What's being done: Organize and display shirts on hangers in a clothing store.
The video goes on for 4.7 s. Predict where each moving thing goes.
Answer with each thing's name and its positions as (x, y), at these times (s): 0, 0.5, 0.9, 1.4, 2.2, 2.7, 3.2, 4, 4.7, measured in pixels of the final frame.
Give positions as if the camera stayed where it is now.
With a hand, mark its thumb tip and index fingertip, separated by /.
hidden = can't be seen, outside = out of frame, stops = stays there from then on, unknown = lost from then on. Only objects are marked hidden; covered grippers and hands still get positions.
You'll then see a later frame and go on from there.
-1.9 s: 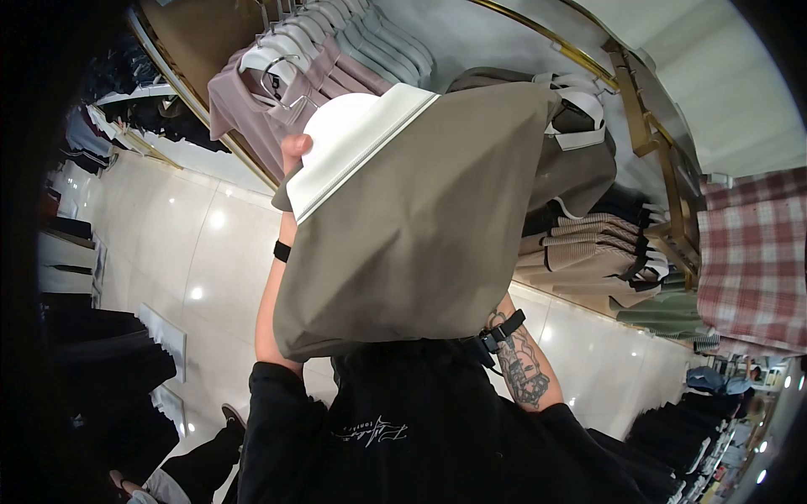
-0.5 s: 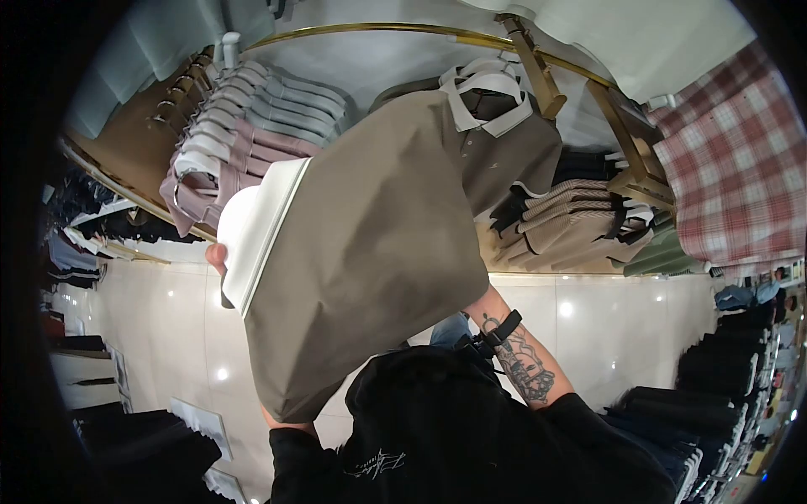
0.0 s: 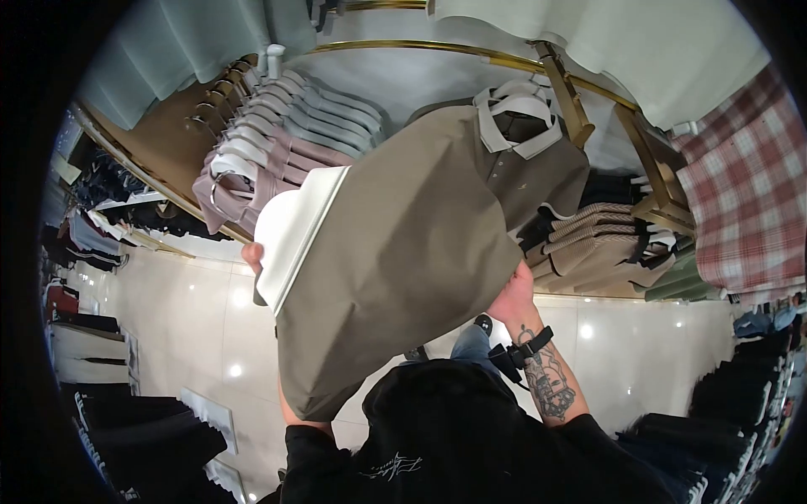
brown polo shirt with white collar on hanger: (385, 252) (393, 262) (403, 261) (404, 264) (537, 264) (547, 262) (486, 205) (489, 208) (506, 230)
left hand: (248, 253)/(304, 221) (261, 227)/(315, 203) (270, 212)/(330, 185) (288, 234)/(333, 207) (559, 272)/(534, 265) (573, 266)/(558, 254) (451, 275)/(445, 262) (478, 281)/(479, 268) (481, 304)/(486, 298)
right hand: (506, 248)/(475, 238) (488, 257)/(452, 260) (457, 284)/(428, 297) (460, 294)/(442, 300) (567, 305)/(568, 275) (600, 251)/(600, 230) (570, 186)/(568, 170) (532, 233)/(540, 246) (535, 283)/(525, 282)

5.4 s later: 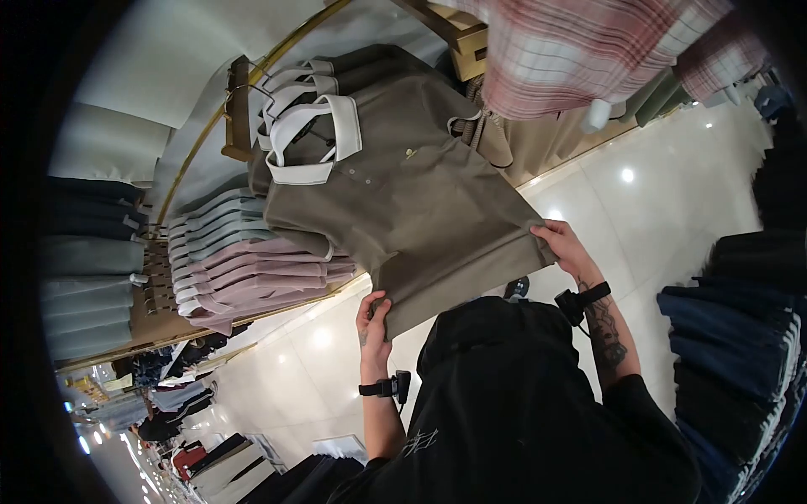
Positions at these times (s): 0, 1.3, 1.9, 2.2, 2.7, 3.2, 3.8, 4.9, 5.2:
brown polo shirt with white collar on hanger: (410, 208) (402, 204) (400, 201) (399, 202) (401, 201) (404, 201) (398, 193) (363, 181) (376, 183)
left hand: (387, 301)/(382, 292) (386, 332)/(386, 325) (368, 330)/(366, 328) (358, 333)/(356, 329) (367, 324)/(369, 319) (388, 324)/(381, 318) (356, 301)/(362, 303) (413, 272)/(419, 274) (520, 275)/(525, 279)
right hand: (532, 227)/(526, 230) (526, 235)/(520, 229) (517, 234)/(509, 225) (521, 217)/(514, 210) (521, 202)/(512, 193) (518, 190)/(509, 181) (502, 182)/(496, 178) (493, 241)/(493, 235) (622, 246)/(611, 236)

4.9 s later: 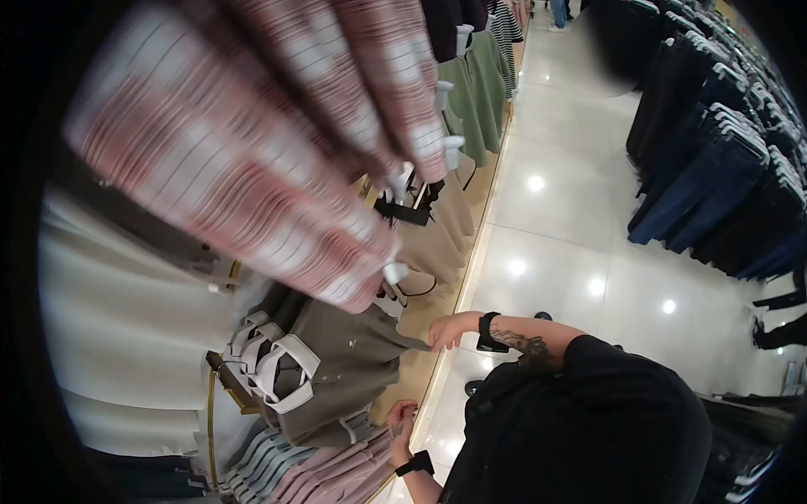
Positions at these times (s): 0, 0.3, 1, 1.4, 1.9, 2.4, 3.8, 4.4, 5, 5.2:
green polo shirt on hanger: (479, 101) (479, 101) (479, 101) (479, 101) (479, 101) (479, 101) (480, 89) (489, 113) (495, 121) (496, 120)
left hand: (409, 406)/(414, 404) (469, 357)/(475, 356) (523, 258)/(528, 258) (552, 182)/(557, 181) (571, 138)/(575, 138) (565, 115)/(568, 116) (457, 57)/(447, 54) (504, 92)/(495, 104) (529, 106)/(521, 125) (535, 106)/(527, 121)
right hand: (434, 354)/(436, 348) (506, 286)/(501, 282) (598, 232)/(596, 235) (621, 168)/(620, 171) (621, 139)/(620, 142) (606, 116)/(607, 119) (493, 22)/(487, 19) (505, 45)/(497, 48) (523, 64)/(517, 68) (523, 67)/(517, 71)

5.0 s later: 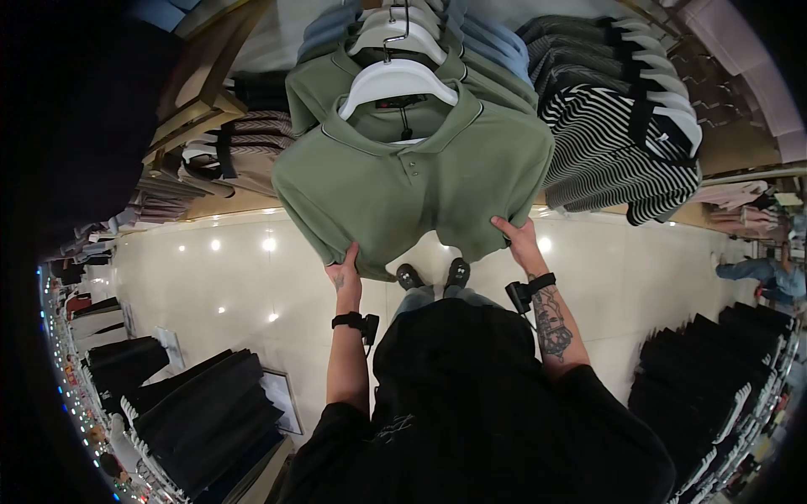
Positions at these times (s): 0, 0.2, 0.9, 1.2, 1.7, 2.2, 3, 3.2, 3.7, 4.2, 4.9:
green polo shirt on hanger: (414, 189) (425, 189) (422, 193) (420, 193) (418, 201) (416, 193) (415, 191) (415, 179) (416, 176) (414, 172) (417, 178)
left hand: (355, 243)/(335, 236) (374, 252)/(358, 241) (364, 269)/(365, 274) (346, 268)/(350, 255) (357, 270)/(362, 259) (346, 278)/(349, 271) (311, 256)/(315, 252) (310, 258)/(315, 254) (311, 275)/(323, 240) (319, 271)/(323, 232) (302, 245)/(308, 247)
right hand: (493, 219)/(495, 207) (494, 220)/(498, 208) (492, 230)/(494, 233) (501, 210)/(482, 208) (474, 244)/(463, 227) (488, 228)/(477, 223) (505, 214)/(506, 204) (514, 216)/(507, 212) (524, 230)/(513, 198) (513, 215)/(506, 200) (544, 202)/(541, 202)

